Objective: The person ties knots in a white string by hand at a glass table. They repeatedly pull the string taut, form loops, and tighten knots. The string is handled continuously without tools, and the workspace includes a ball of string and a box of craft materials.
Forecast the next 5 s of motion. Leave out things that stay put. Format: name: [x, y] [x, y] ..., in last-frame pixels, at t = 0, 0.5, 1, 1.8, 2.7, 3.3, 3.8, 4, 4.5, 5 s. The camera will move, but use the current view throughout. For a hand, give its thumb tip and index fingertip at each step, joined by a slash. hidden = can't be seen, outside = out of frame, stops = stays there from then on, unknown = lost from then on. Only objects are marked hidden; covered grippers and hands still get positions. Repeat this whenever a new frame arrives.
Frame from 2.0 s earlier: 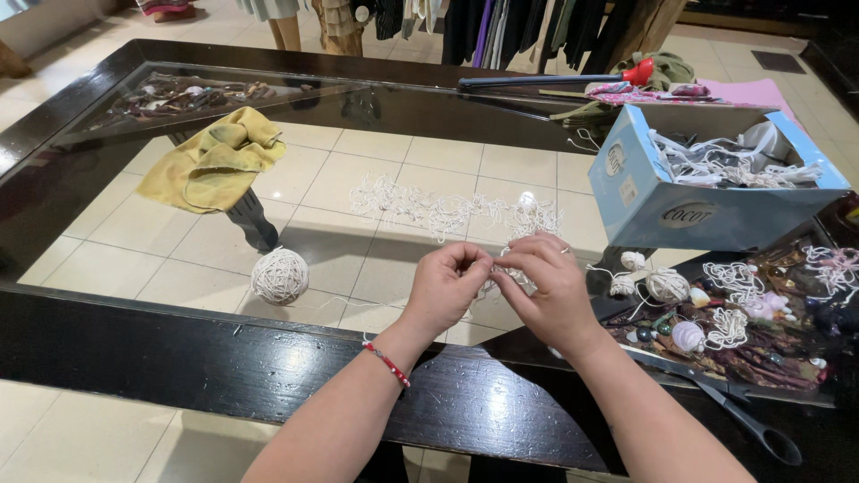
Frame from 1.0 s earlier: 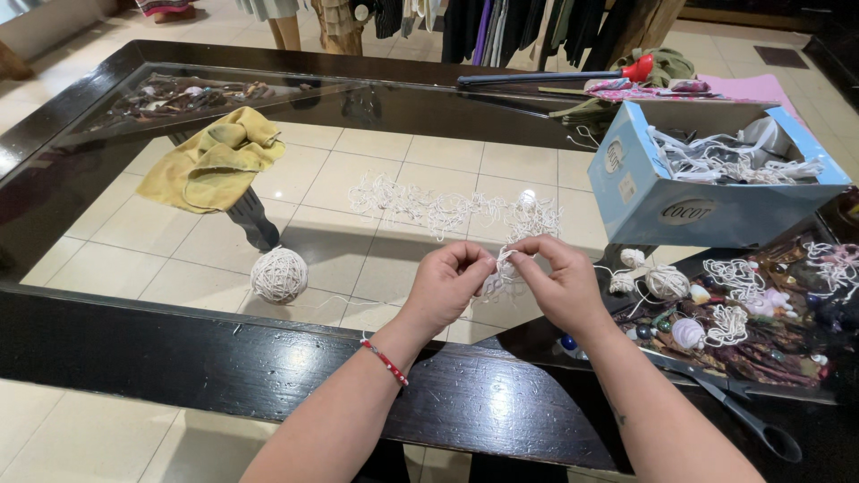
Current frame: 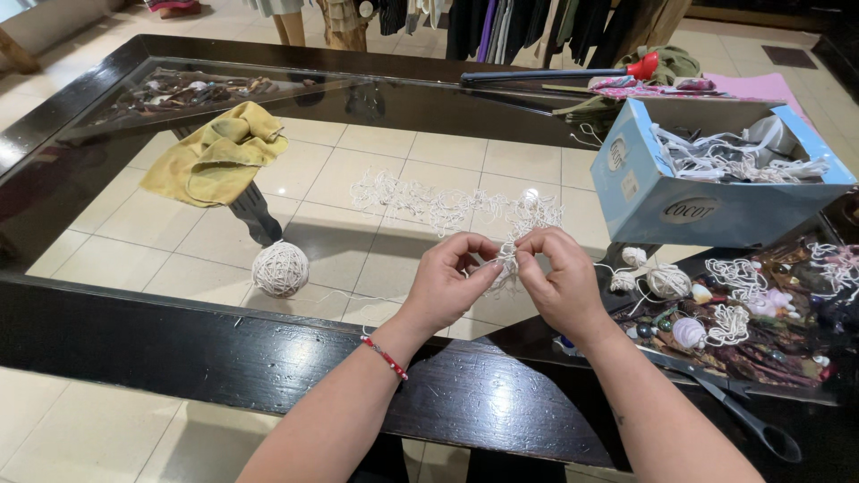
tangled white string: [506, 258] [503, 260] [503, 259] [501, 264] [504, 262] [507, 263] [506, 262] [505, 265] [512, 264] [486, 278]
left hand: [499, 265]/[497, 251] [489, 261]/[493, 259] [490, 263]/[493, 262] [490, 266]/[491, 260] [490, 258]/[494, 261] [503, 260]/[505, 259] [497, 253]/[499, 256] [497, 253]/[500, 257] [488, 253]/[490, 254] [468, 258]/[473, 257]
right hand: [521, 252]/[520, 259] [518, 254]/[516, 261] [505, 261]/[506, 264] [511, 259]/[511, 263] [514, 255]/[511, 258] [514, 258]/[515, 261] [505, 263]/[515, 248] [511, 255]/[510, 253] [528, 249]/[525, 246] [488, 283]/[488, 271]

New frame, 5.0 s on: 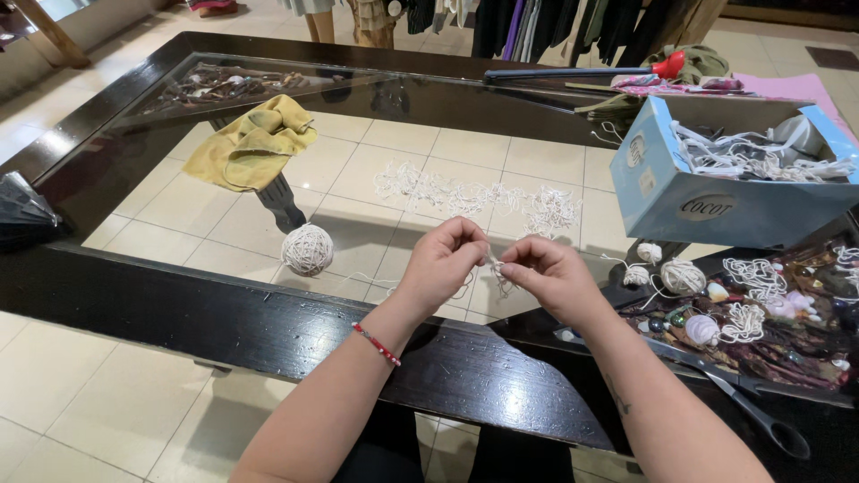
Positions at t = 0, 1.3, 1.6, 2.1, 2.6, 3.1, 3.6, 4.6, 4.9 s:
tangled white string: [499, 266] [508, 257] [507, 257] [506, 259] [510, 258] [519, 254] [503, 256] [517, 250] [513, 255]
left hand: [483, 246]/[488, 245] [483, 231]/[498, 253] [501, 252]/[500, 251] [497, 255]/[499, 251] [497, 254]/[500, 253] [499, 263]/[505, 263] [505, 255]/[505, 251] [472, 238]/[475, 241] [491, 249]/[496, 247]
right hand: [501, 271]/[501, 260] [512, 255]/[514, 249] [509, 260]/[512, 255] [511, 251]/[508, 255] [550, 222]/[546, 229] [552, 218]/[543, 224] [506, 266]/[513, 224] [525, 253]/[523, 249] [532, 241]/[524, 253]

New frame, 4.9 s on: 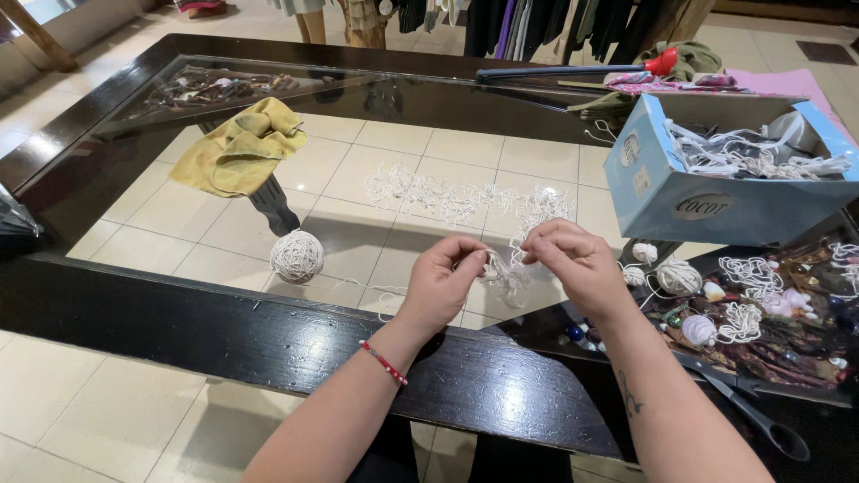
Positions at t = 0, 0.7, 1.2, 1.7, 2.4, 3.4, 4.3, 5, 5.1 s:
right hand: [526, 245]/[518, 258] [507, 264]/[508, 264] [539, 235]/[537, 236] [504, 256]/[500, 242] [510, 246]/[505, 260] [511, 251]/[511, 271] [507, 261]/[513, 264] [529, 246]/[525, 254] [529, 244]/[525, 250]

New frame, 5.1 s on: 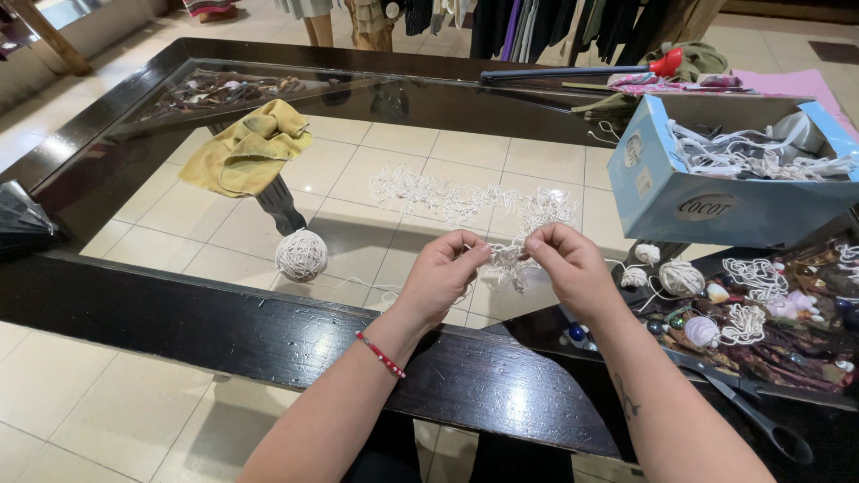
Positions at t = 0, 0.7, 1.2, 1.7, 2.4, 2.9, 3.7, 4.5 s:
tangled white string: [506, 258] [505, 220] [486, 209] [496, 219] [470, 202] [441, 216] [480, 209] [495, 214]
left hand: [488, 247]/[490, 250] [478, 188]/[481, 197] [470, 181]/[472, 186] [448, 188]/[452, 196] [372, 205]/[374, 217] [381, 205]/[390, 216] [451, 212]/[450, 227] [476, 217]/[483, 224]
right hand: [530, 244]/[526, 249] [545, 208]/[535, 208] [491, 238]/[488, 237] [580, 140]/[565, 151] [579, 39]/[605, 73] [469, 262]/[460, 243] [627, 82]/[609, 80] [509, 224]/[509, 224]

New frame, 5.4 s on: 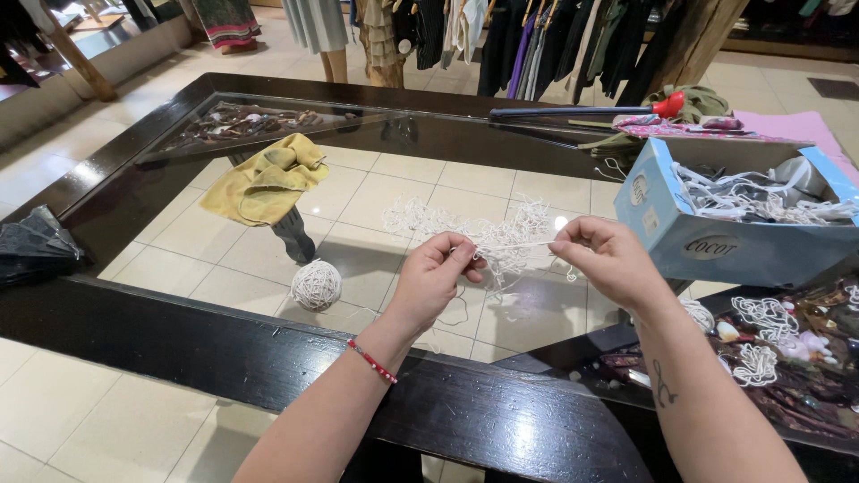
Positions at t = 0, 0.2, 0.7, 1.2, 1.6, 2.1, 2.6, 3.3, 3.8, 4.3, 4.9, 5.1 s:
tangled white string: [505, 241] [503, 244] [509, 241] [516, 244] [513, 245] [514, 249] [511, 255] [517, 253] [518, 253] [512, 249] stops
left hand: [469, 243]/[477, 250] [467, 243]/[473, 250] [489, 247]/[495, 254] [498, 255]/[501, 263] [499, 261]/[500, 263] [508, 265]/[510, 266] [504, 253]/[515, 257] [505, 265]/[503, 262] [514, 259]/[512, 258] [478, 222]/[476, 229] [479, 232]/[482, 238] [488, 242]/[492, 249]
right hand: [556, 248]/[553, 251] [579, 248]/[574, 249] [568, 247]/[556, 224] [544, 254]/[539, 256] [566, 248]/[565, 236] [531, 254]/[526, 253] [518, 262]/[514, 247] [539, 247]/[531, 259] [513, 269]/[517, 260] [519, 274]/[522, 270] [594, 208]/[585, 217] [598, 205]/[579, 221]

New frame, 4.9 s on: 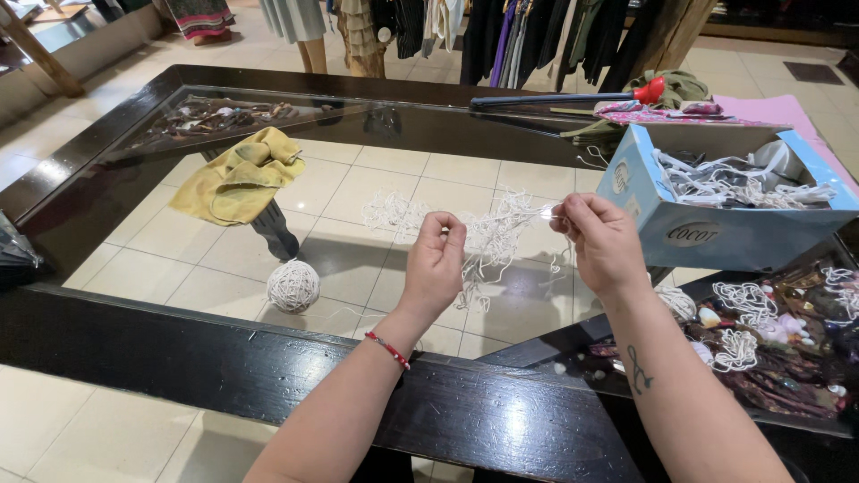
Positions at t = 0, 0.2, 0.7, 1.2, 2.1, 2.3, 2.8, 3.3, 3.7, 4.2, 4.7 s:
left hand: [457, 225]/[461, 231] [467, 235]/[471, 242] [446, 211]/[450, 219] [477, 215]/[480, 223] [457, 210]/[461, 219] [446, 213]/[448, 220] [406, 220]/[403, 233] [348, 319]/[340, 317] [293, 291]/[289, 263] [510, 293]/[520, 297] [500, 279]/[516, 281]
right hand: [573, 197]/[564, 206] [577, 194]/[558, 211] [561, 216]/[557, 235] [546, 231]/[536, 217] [605, 208]/[599, 210] [593, 224]/[591, 223] [606, 215]/[606, 221] [572, 245]/[578, 256] [551, 262]/[561, 274] [556, 254]/[564, 264] [504, 279]/[496, 262]

